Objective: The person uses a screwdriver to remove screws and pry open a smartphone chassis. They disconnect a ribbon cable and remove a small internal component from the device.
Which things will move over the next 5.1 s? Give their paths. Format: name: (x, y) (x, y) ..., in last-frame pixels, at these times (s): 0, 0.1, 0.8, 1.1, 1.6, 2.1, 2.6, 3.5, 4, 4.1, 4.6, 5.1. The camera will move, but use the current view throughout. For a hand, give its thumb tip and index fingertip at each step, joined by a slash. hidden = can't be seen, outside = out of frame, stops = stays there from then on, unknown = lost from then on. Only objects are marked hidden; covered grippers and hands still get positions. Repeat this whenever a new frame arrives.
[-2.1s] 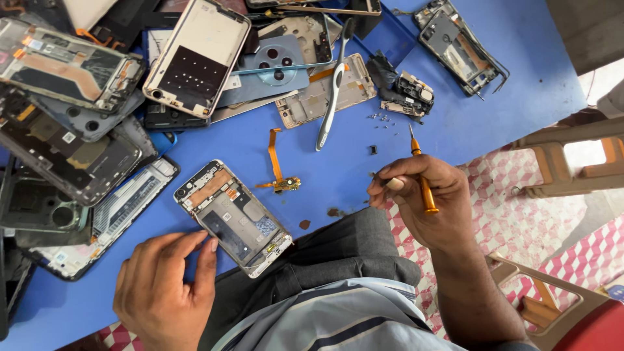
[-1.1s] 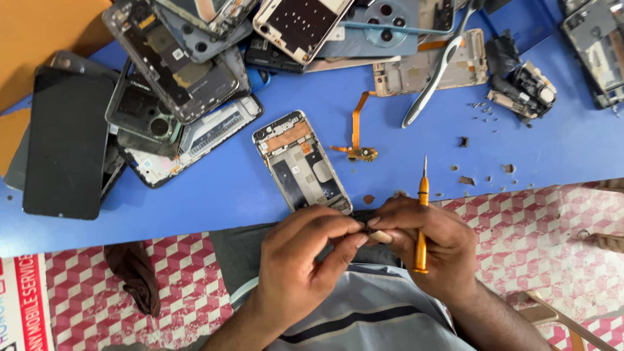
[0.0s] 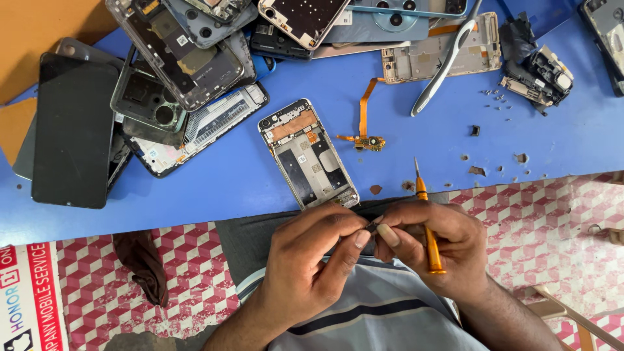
orange precision screwdriver: (426, 216) (425, 216) (425, 213) (424, 215) (431, 216) (425, 214) (466, 200) (472, 178) (441, 182) (433, 184) (407, 187) (427, 183)
small circuit board with orange ribbon cable: (365, 139) (365, 139) (365, 139) (365, 139) (365, 139) (365, 139) (365, 139) (366, 145) (371, 169) (364, 178) (345, 181) (366, 175)
small black rubber cap: (373, 224) (374, 225) (382, 237) (383, 238) hidden hidden hidden hidden hidden hidden hidden hidden
left hand: (365, 236)/(363, 230) (365, 236)/(363, 229) (384, 253)/(369, 240) (388, 254)/(380, 222) (374, 235)/(374, 219) (377, 228)/(376, 210) (371, 155)/(361, 101) (358, 133)/(338, 126) (360, 177)/(338, 156) (357, 179)/(334, 156) (343, 184)/(335, 158) (364, 172)/(366, 161)
right hand: (391, 231)/(385, 224) (391, 231)/(387, 223) (399, 230)/(393, 227) (399, 236)/(392, 228) (396, 233)/(395, 216) (384, 237)/(387, 221) (420, 216)/(422, 206) (426, 188)/(429, 182) (400, 187)/(398, 184) (392, 188)/(391, 185) (366, 192)/(366, 191) (390, 188)/(387, 186)

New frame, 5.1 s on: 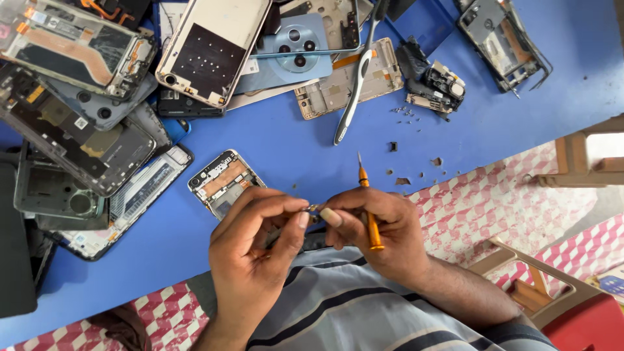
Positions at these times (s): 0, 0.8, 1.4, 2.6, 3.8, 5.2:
orange precision screwdriver: (369, 203) (386, 197) (382, 201) (370, 179) (378, 185) (381, 188)
small circuit board with orange ribbon cable: (307, 210) (324, 207) (323, 207) (270, 204) (317, 214) (319, 219)
small black rubber cap: hidden (336, 208) (339, 208) (310, 187) (330, 209) (329, 215)
left hand: (302, 213)/(302, 200) (327, 208)/(318, 210) (327, 211)/(314, 217) (276, 209)/(269, 211) (316, 222)/(306, 221) (316, 225)/(302, 221)
right hand: (334, 216)/(331, 212) (351, 206)/(348, 203) (352, 208)/(344, 209) (326, 197)/(328, 177) (339, 217)/(341, 204) (342, 220)/(342, 212)

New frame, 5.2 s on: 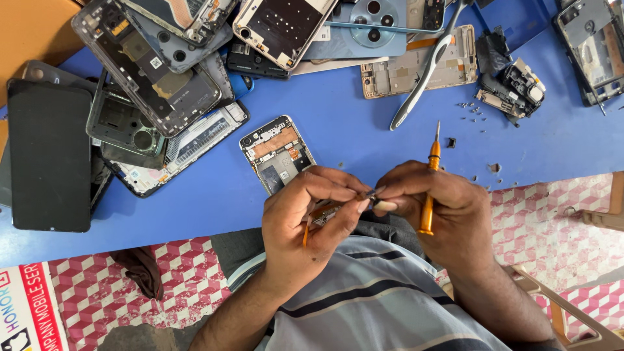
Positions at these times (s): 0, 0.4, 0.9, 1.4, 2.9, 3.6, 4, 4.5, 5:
orange precision screwdriver: (432, 179) (436, 176) (436, 183) (427, 185) (426, 183) (435, 186) (427, 181) (428, 182) (444, 189)
small circuit board with orange ribbon cable: (361, 198) (361, 196) (362, 197) (361, 196) (358, 189) (352, 186) (360, 191) (365, 196) (376, 217)
small black rubber cap: (373, 196) (373, 193) (374, 193) (372, 197) (371, 193) (368, 193) (374, 189) (374, 194) (388, 214)
left hand: (358, 203)/(346, 196) (358, 202)/(348, 197) (359, 203)/(350, 196) (356, 202)/(346, 196) (361, 194)/(346, 194) (355, 192)/(343, 189) (361, 196)/(348, 196) (364, 198)/(351, 192) (361, 205)/(366, 199)
right hand: (383, 204)/(385, 196) (389, 193)/(390, 186) (385, 199)/(388, 193) (384, 200)/(383, 198) (384, 196)/(384, 191) (389, 195)/(388, 187) (378, 200)/(383, 193) (382, 203)/(384, 194) (388, 208)/(396, 204)

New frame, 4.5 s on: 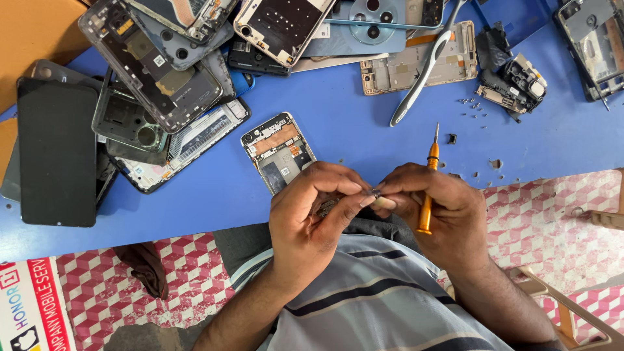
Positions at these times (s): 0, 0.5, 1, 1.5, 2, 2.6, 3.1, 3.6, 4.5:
orange precision screwdriver: (430, 179) (446, 186) (446, 185) (438, 182) (430, 178) (430, 185) (435, 188) (438, 186) (435, 194)
small circuit board with orange ribbon cable: (367, 193) (377, 213) (381, 216) (377, 218) (370, 200) (360, 190) (360, 189) (358, 190) (363, 196)
small black rubber cap: (375, 191) (388, 211) (392, 211) (389, 217) (384, 202) (376, 194) (374, 187) (376, 190) (378, 194)
left hand: (365, 195)/(352, 188) (362, 202)/(367, 195) (372, 211)/(371, 202) (373, 213)/(370, 204) (373, 207)/(365, 196) (367, 197)/(371, 178) (365, 193)/(367, 179) (367, 194)/(370, 187) (364, 200)/(370, 185)
right hand: (383, 200)/(385, 191) (390, 205)/(397, 201) (388, 209)/(398, 206) (387, 212)/(394, 211) (389, 198)/(388, 200) (383, 208)/(382, 193) (390, 198)/(384, 187) (386, 202)/(387, 190) (386, 199)/(393, 187)

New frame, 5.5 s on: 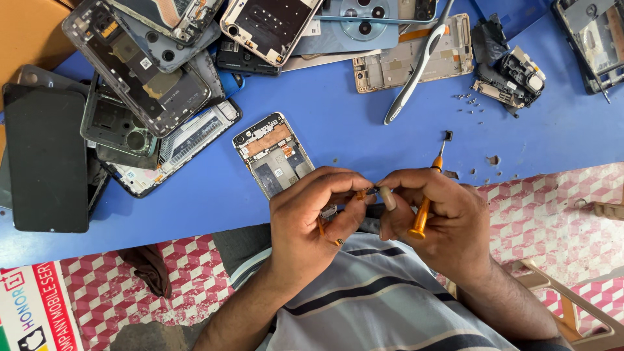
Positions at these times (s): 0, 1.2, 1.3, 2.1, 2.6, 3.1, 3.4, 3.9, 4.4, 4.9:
orange precision screwdriver: (429, 190) (432, 190) (436, 188) (443, 195) (446, 198) (450, 185) (446, 190) (447, 207) (444, 198) (433, 193)
right hand: (387, 195)/(387, 185) (390, 203)/(387, 189) (386, 203)/(392, 188) (393, 202)/(398, 192) (385, 198)/(401, 188) (386, 203)/(403, 190) (383, 213)/(398, 192) (381, 198)/(391, 190) (394, 203)/(387, 188) (393, 206)/(387, 187)

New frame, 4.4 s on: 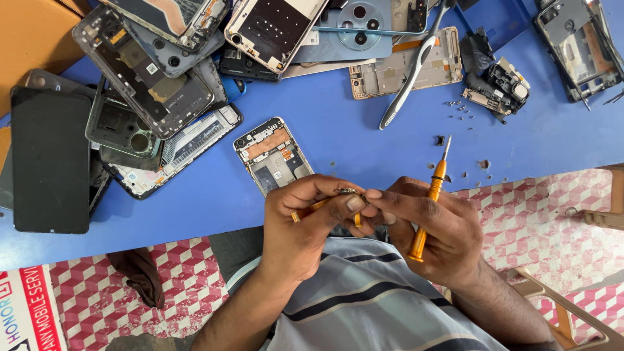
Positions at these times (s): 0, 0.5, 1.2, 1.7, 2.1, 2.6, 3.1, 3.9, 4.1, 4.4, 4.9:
orange precision screwdriver: (432, 200) (422, 195) (428, 201) (488, 191) (514, 153) (492, 163) (391, 163) (392, 175) (390, 181) stops
small circuit board with orange ribbon cable: (345, 192) (349, 191) (347, 190) (342, 194) (305, 197) (301, 206) (302, 198) (310, 203) (313, 202) (314, 198) (309, 196)
small black square cap: (441, 140) (441, 140) (441, 140) (441, 140) (441, 140) (376, 164) (312, 187) (311, 195) (312, 197) (313, 195) (310, 192)
left hand: (355, 200)/(360, 192) (354, 200)/(361, 187) (353, 197)/(357, 194) (343, 197)/(351, 190) (315, 202)/(319, 191) (307, 206)/(317, 197) (302, 200)/(308, 192) (313, 209)/(311, 198) (313, 207)/(312, 196) stops
right hand: (385, 205)/(378, 190) (384, 208)/(378, 190) (389, 203)/(384, 184) (442, 178)/(449, 154) (453, 150)/(464, 132) (426, 151)/(437, 149) (343, 191)/(345, 180) (345, 198)/(332, 191) (345, 207)/(331, 196) (347, 204)/(334, 190) (345, 199)/(334, 189)

